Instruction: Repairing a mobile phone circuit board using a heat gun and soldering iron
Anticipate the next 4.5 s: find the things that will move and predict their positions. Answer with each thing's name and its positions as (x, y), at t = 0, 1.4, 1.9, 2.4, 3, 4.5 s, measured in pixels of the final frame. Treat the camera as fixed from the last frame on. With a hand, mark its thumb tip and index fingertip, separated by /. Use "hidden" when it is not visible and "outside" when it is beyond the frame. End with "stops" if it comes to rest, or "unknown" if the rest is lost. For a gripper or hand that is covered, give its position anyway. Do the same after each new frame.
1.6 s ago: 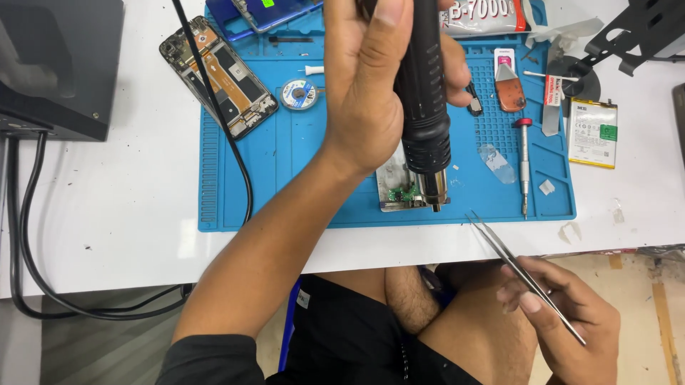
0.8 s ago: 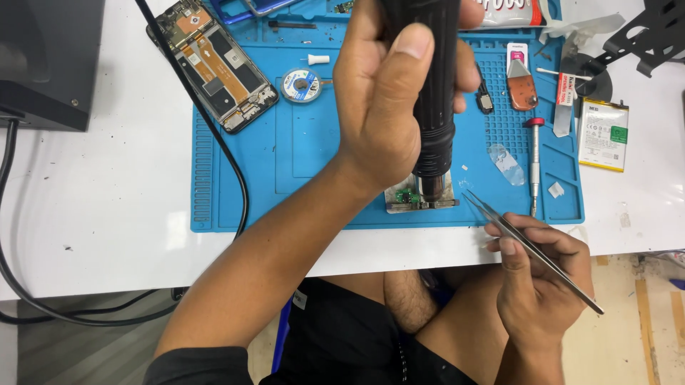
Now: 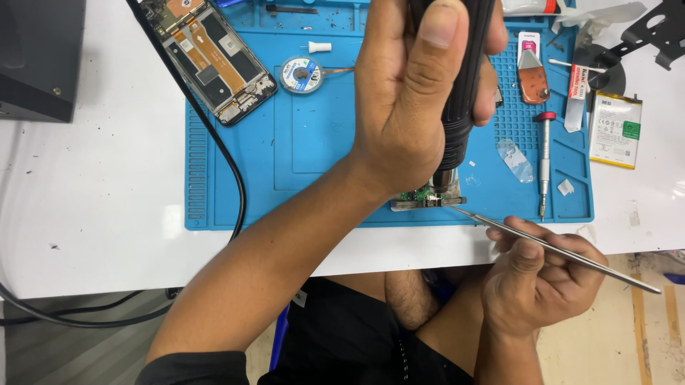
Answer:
black heat gun: (464, 70) (473, 16) (479, 12) (482, 15) (490, 19) (490, 27)
metal tweezers: (557, 250) (534, 240) (533, 240) (533, 240) (533, 240) (534, 254)
left hand: (446, 18)/(469, 17) (476, 38)/outside (476, 41)/outside (482, 42)/outside (488, 52)/outside (493, 66)/outside
right hand: (538, 241)/(557, 243) (514, 232)/(535, 237) (514, 230)/(535, 237) (513, 228)/(536, 233) (513, 228)/(535, 235) (510, 238)/(533, 245)

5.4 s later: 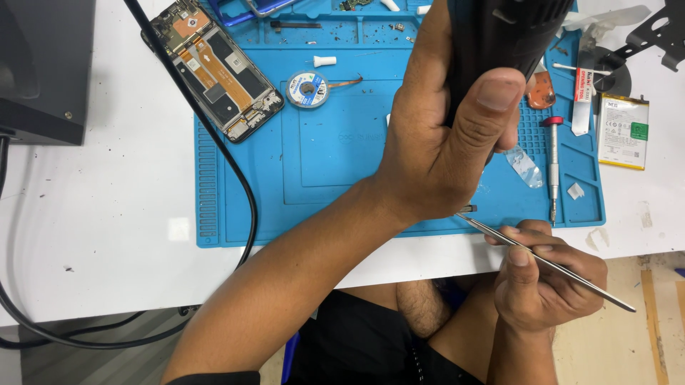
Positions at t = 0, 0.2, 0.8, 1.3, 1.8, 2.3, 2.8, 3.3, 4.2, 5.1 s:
metal tweezers: (546, 262) (544, 268) (559, 269) (544, 267) (543, 265) (545, 260) (546, 259) (546, 260) stops
left hand: (508, 80)/(503, 5) (511, 84)/(510, 8) (509, 82)/(511, 16) (508, 80)/(501, 4) (504, 78)/outside (504, 77)/outside (504, 76)/outside (508, 76)/outside (508, 77)/(510, 0) (507, 81)/(513, 12)
right hand: (521, 246)/(543, 254) (518, 252)/(542, 258) (543, 255)/(569, 268) (520, 252)/(543, 258) (520, 249)/(542, 257) (524, 243)/(544, 251) (523, 241)/(543, 249) (523, 242)/(543, 251) (523, 244)/(545, 252) (524, 245)/(545, 257)

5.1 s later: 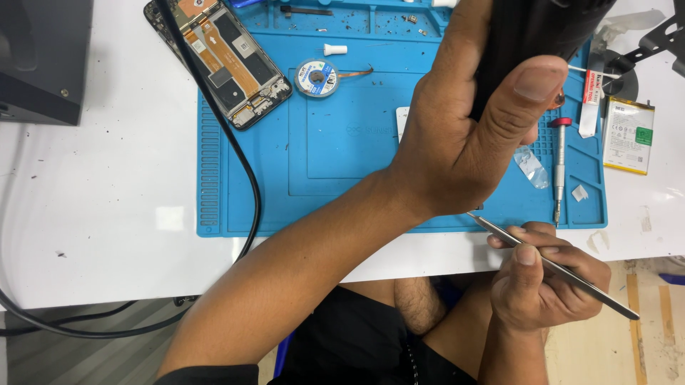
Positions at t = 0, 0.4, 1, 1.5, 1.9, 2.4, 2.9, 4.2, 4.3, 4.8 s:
left hand: (545, 70)/(545, 1) (546, 71)/outside (542, 69)/outside (547, 70)/outside (547, 68)/outside (547, 69)/outside (548, 69)/outside (547, 68)/outside (546, 68)/outside (547, 68)/outside

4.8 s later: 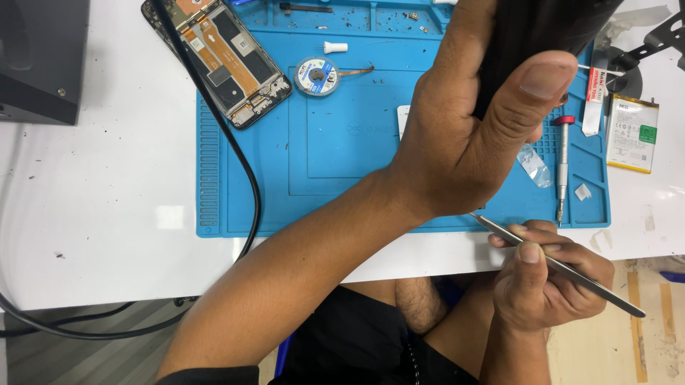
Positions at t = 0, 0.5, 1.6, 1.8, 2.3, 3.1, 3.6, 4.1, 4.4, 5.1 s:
black heat gun: (535, 32) (536, 32) (536, 27) (536, 21) hidden outside outside outside stops
right hand: (534, 243)/(553, 255) (534, 245)/(555, 258) (533, 247)/(549, 258) (532, 247)/(547, 258) (536, 251)/(550, 259) (537, 250)/(551, 260) (539, 247)/(551, 257) (536, 251)/(544, 260) stops

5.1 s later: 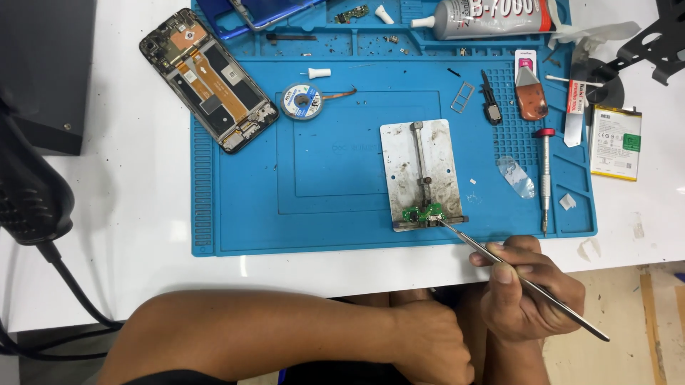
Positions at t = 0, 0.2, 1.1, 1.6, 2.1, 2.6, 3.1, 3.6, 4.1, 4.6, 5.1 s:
left hand: (448, 371)/(444, 370) (440, 350)/(435, 353) (424, 332)/(425, 337) (419, 330)/(419, 333) (423, 330)/(420, 328) (418, 330)/(421, 328) (417, 330)/(419, 329) (417, 330)/(420, 329) (415, 331)/(418, 329) (416, 330)/(417, 332) (421, 335)/(419, 339)
right hand: (507, 264)/(522, 274) (507, 265)/(523, 275) (505, 263)/(508, 278) (506, 264)/(516, 276) (509, 266)/(519, 276) (506, 266)/(517, 276) (503, 265)/(515, 275) (503, 266)/(520, 275) (504, 266)/(522, 275) stops

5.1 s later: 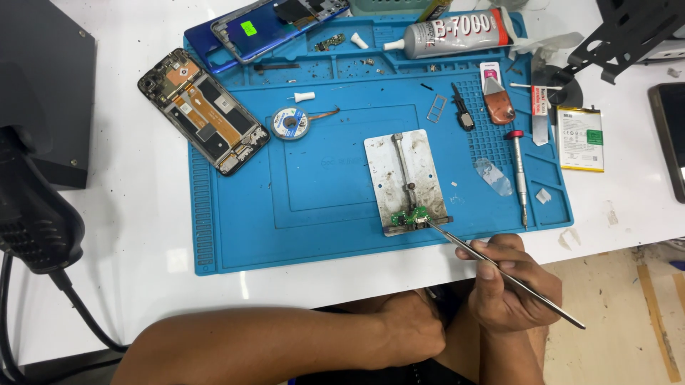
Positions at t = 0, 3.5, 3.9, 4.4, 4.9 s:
metal tweezers: (506, 275) (495, 186) stops
green-handled soldering iron: hidden hidden hidden (627, 339) (489, 312)
left hand: (421, 339)/(421, 343) (417, 296)/(412, 296) (469, 379)/(453, 364) (400, 170)/(418, 165) (395, 176)/(411, 177)

